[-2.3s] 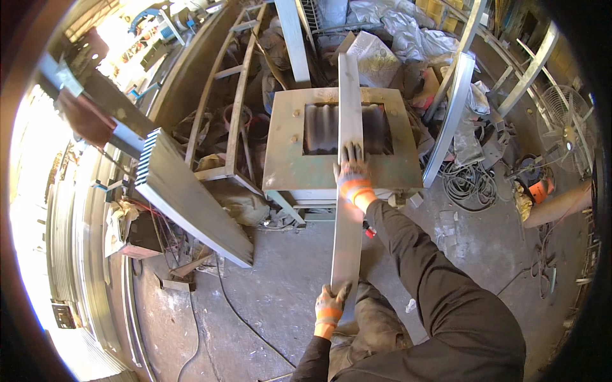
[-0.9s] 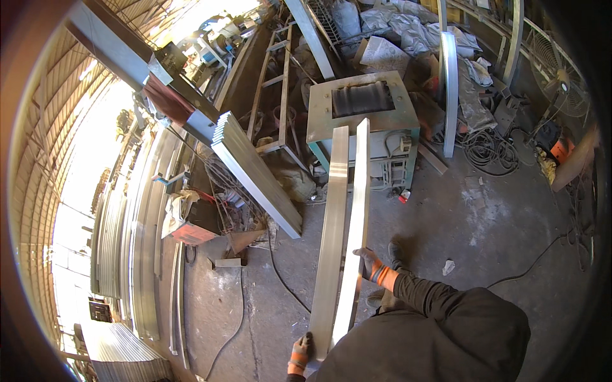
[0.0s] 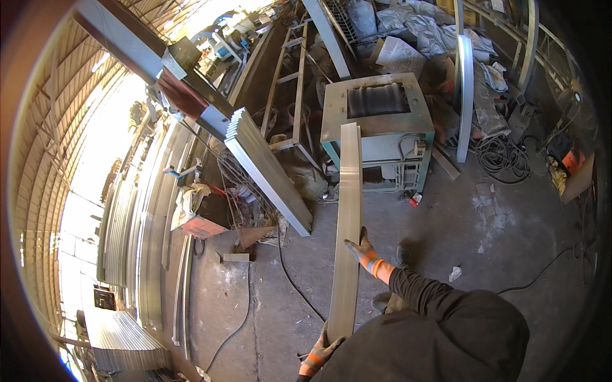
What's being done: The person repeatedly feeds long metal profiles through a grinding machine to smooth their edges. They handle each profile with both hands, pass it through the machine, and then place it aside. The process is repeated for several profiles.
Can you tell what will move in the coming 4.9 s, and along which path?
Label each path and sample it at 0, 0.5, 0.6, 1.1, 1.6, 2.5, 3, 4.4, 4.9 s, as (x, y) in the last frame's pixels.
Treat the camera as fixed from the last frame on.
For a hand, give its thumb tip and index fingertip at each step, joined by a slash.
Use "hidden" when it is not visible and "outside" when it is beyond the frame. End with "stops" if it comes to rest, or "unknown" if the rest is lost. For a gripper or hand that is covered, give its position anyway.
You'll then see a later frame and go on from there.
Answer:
pair of long silver metal profiles: (348, 234) (353, 215) (355, 200) (379, 120) (380, 106) (367, 203) (369, 167) (374, 167) (357, 197)
left hand: (343, 339)/(331, 323) (340, 334)/(331, 335) (340, 321)/(334, 320) (381, 180)/(376, 184) (382, 156)/(379, 162) (353, 300)/(343, 304) (348, 265)/(348, 269) (369, 247)/(363, 257) (338, 302)/(325, 308)
right hand: (346, 242)/(361, 226) (352, 230)/(355, 218) (354, 217)/(361, 203) (364, 99)/(368, 89) (369, 88)/(371, 79) (358, 199)/(365, 180) (372, 165)/(370, 160) (363, 158)/(367, 143) (355, 201)/(358, 205)

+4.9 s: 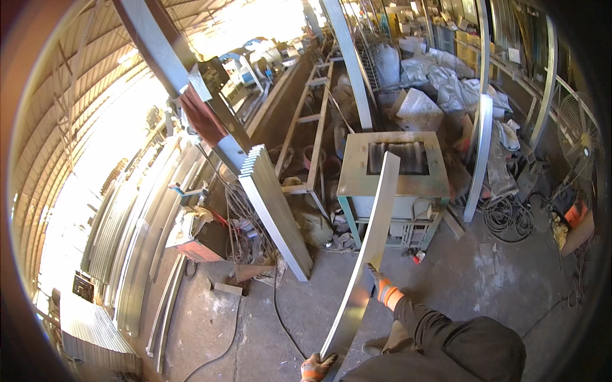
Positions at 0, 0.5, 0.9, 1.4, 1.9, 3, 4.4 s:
pair of long silver metal profiles: (369, 260) (246, 280) (367, 286) (399, 196) (398, 175) (381, 256) (396, 197)
left hand: (336, 357)/(322, 361) (310, 341)/(290, 334) (296, 366)/(268, 348) (370, 279)/(360, 287) (391, 222)/(385, 230) (355, 327)/(342, 333) (385, 262)/(393, 249)
right hand: (366, 264)/(368, 266) (283, 290)/(286, 261) (374, 294)/(359, 275) (384, 179)/(385, 164) (391, 140)/(395, 134) (372, 239)/(397, 223) (390, 165)/(394, 156)

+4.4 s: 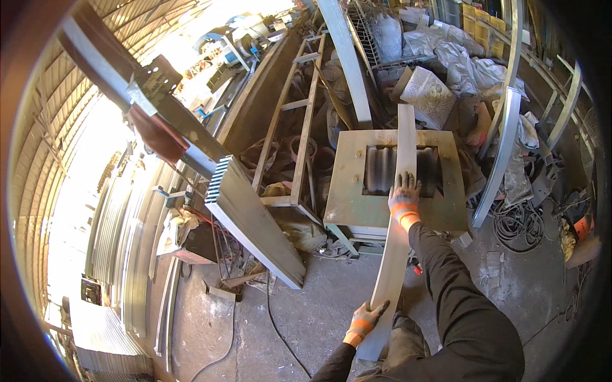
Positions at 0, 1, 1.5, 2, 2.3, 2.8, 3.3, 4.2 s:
pair of long silver metal profiles: (399, 234) (381, 236) (393, 213) (373, 293) (364, 296) (397, 208) (376, 278) (346, 346)
left hand: (377, 313)/(388, 301) (374, 330)/(356, 331) (380, 300)/(363, 297) (350, 380)/(334, 378) outside/(320, 376) (377, 273)/(395, 279) (353, 355)/(370, 352) outside
right hand: (393, 188)/(400, 173) (377, 205)/(387, 182) (393, 178)/(400, 157) (368, 270)/(384, 248) (352, 288)/(370, 263) (392, 161)/(393, 145) (371, 245)/(375, 232) (369, 331)/(365, 323)

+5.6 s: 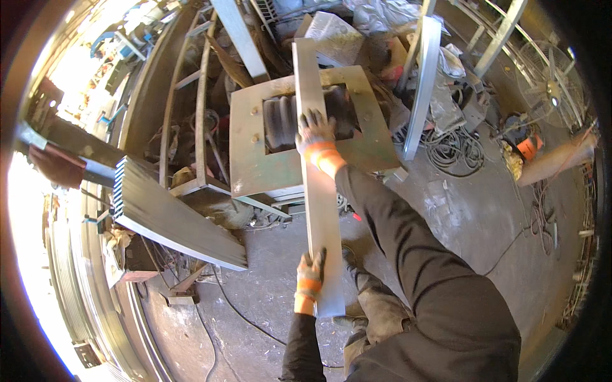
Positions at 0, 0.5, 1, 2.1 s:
pair of long silver metal profiles: (318, 177) (321, 279) (311, 259) (292, 298)
left hand: (323, 255)/(318, 253) (329, 362)/(316, 365) (318, 347)/(310, 342) (298, 379)/(288, 376)
right hand: (298, 135)/(304, 116) (297, 275)/(312, 239) (312, 232)/(316, 211) (282, 287)/(295, 266)

